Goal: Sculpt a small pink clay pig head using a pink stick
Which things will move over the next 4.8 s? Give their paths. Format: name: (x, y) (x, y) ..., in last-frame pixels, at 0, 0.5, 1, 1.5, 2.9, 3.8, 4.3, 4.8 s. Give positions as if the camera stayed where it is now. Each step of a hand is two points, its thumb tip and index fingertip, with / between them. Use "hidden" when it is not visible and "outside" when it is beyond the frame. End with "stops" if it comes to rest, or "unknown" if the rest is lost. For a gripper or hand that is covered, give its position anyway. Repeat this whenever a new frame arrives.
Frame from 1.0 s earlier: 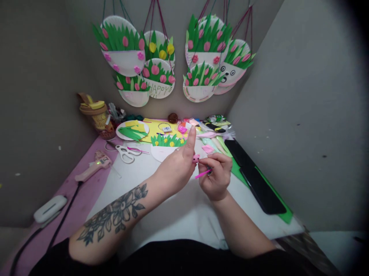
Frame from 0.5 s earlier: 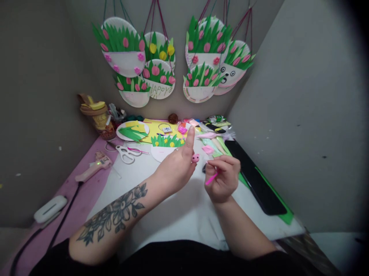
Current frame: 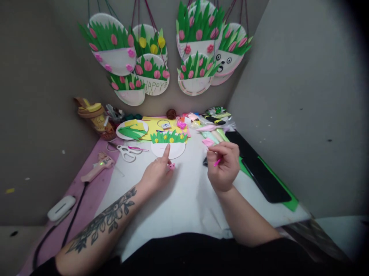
pink clay pig head: (172, 166) (163, 167) hidden hidden hidden hidden hidden (163, 169)
pink sculpting stick: (217, 163) (209, 163) (197, 161) (184, 173) (182, 176) (181, 176) hidden hidden
tiny pale pink clay piece: (208, 150) (200, 151) (182, 159) hidden hidden hidden hidden hidden
left hand: (171, 169)/(168, 145) (166, 168)/(157, 147) (177, 160)/(183, 162) (177, 165)/(178, 167) (176, 166)/(179, 170) (178, 169)/(179, 169) (175, 167)/(175, 161) (154, 152)/(155, 156)
right hand: (209, 151)/(209, 150) (200, 154)/(200, 153) (186, 158)/(185, 159) (179, 166)/(176, 164) stops

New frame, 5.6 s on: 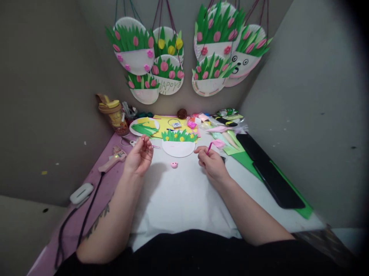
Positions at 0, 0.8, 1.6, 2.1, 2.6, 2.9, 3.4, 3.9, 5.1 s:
pink sculpting stick: (209, 148) (191, 153) (186, 157) (189, 155) (193, 171) (177, 184) (176, 187) (176, 189) (177, 192)
left hand: (142, 139)/(144, 137) (160, 142)/(158, 144) (158, 141)/(159, 149) (180, 159)/(177, 154) (176, 153)/(179, 147) (159, 149)/(176, 148) (150, 148)/(171, 144) stops
right hand: (199, 150)/(195, 152) (189, 155)/(190, 156) (187, 156)/(186, 158) (189, 156)/(187, 154) (187, 164)/(182, 162) (178, 175)/(168, 171) (168, 188)/(165, 170) stops

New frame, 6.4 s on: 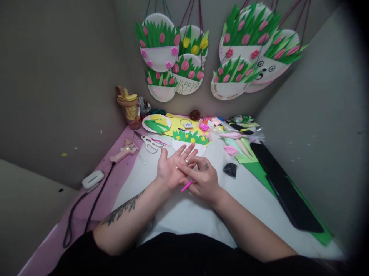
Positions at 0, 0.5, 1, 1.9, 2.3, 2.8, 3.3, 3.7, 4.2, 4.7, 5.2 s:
pink sculpting stick: (187, 186) (189, 185) (190, 181) (188, 182) (189, 182) (186, 178) (187, 186) (187, 187) (187, 189) (186, 190) (196, 182)
right hand: (180, 179)/(178, 166) (183, 179)/(181, 166) (186, 172)/(180, 167) (186, 172)/(179, 168) (186, 171)/(182, 171) (186, 170)/(181, 170) (184, 176)/(180, 167) (183, 179)/(181, 168) (182, 180)/(180, 167) (181, 180)/(180, 167) (188, 172)/(182, 167)

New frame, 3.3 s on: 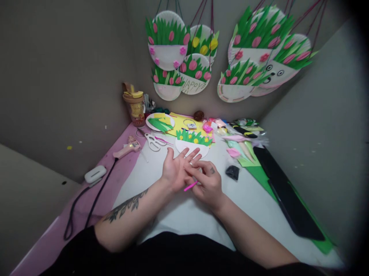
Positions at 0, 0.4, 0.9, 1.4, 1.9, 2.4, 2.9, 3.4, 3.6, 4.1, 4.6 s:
pink sculpting stick: (191, 186) (190, 187) (190, 189) (190, 190) (200, 182) (194, 190) (194, 192) (199, 191) (195, 191) (198, 179) (200, 166)
right hand: (188, 176)/(184, 167) (186, 179)/(185, 167) (185, 179)/(184, 166) (185, 180)/(184, 166) (192, 172)/(186, 166) (189, 178)/(185, 168) (188, 181)/(186, 167) (190, 182)/(187, 166) (188, 183)/(185, 168) (193, 171)/(193, 171) (201, 168)/(198, 171)

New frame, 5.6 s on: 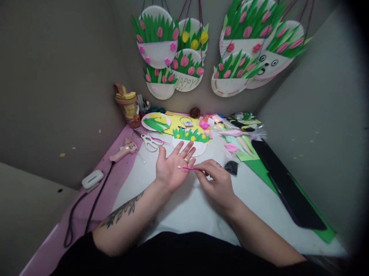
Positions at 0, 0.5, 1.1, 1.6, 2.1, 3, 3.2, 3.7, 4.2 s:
pink sculpting stick: (190, 169) (188, 169) (193, 176) (190, 180) (191, 179) (199, 188) (200, 188) (198, 166) (214, 177)
tiny pale pink clay piece: (179, 166) (180, 167) (182, 169) (184, 173) (184, 174) (192, 174) stops
left hand: (161, 144)/(183, 139) (162, 144)/(185, 140) (164, 145)/(188, 141) (164, 145)/(189, 141) (164, 146)/(189, 140) (172, 150)/(200, 146) (175, 152)/(203, 149) (181, 157)/(200, 154) (173, 151)/(194, 146)
right hand: (198, 170)/(191, 170) (195, 170)/(191, 170) (194, 173)/(186, 169) (190, 176)/(182, 170) (190, 176)/(184, 173) (197, 176)/(195, 171) (198, 176)/(197, 172) (197, 163)/(193, 159) (205, 169)/(202, 167)

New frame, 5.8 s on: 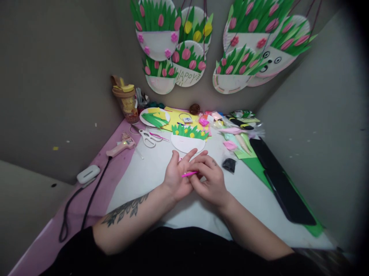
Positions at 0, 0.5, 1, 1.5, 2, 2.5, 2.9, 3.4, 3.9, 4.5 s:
pink sculpting stick: (189, 174) (192, 179) (190, 182) (187, 179) (189, 180) (193, 193) (198, 191) (194, 192) (194, 193) (196, 185)
left hand: (175, 150)/(198, 149) (173, 150)/(197, 148) (171, 148)/(195, 146) (173, 149)/(195, 147) (172, 148)/(195, 146) (169, 147)/(193, 144) stops
right hand: (194, 172)/(188, 172) (196, 174)/(188, 175) (195, 176)/(188, 177) (193, 174)/(186, 173) (195, 175)/(186, 172) (190, 184)/(186, 173) (193, 183)/(188, 172) (191, 183)/(185, 173) (192, 182)/(185, 173) (190, 175)/(187, 170)

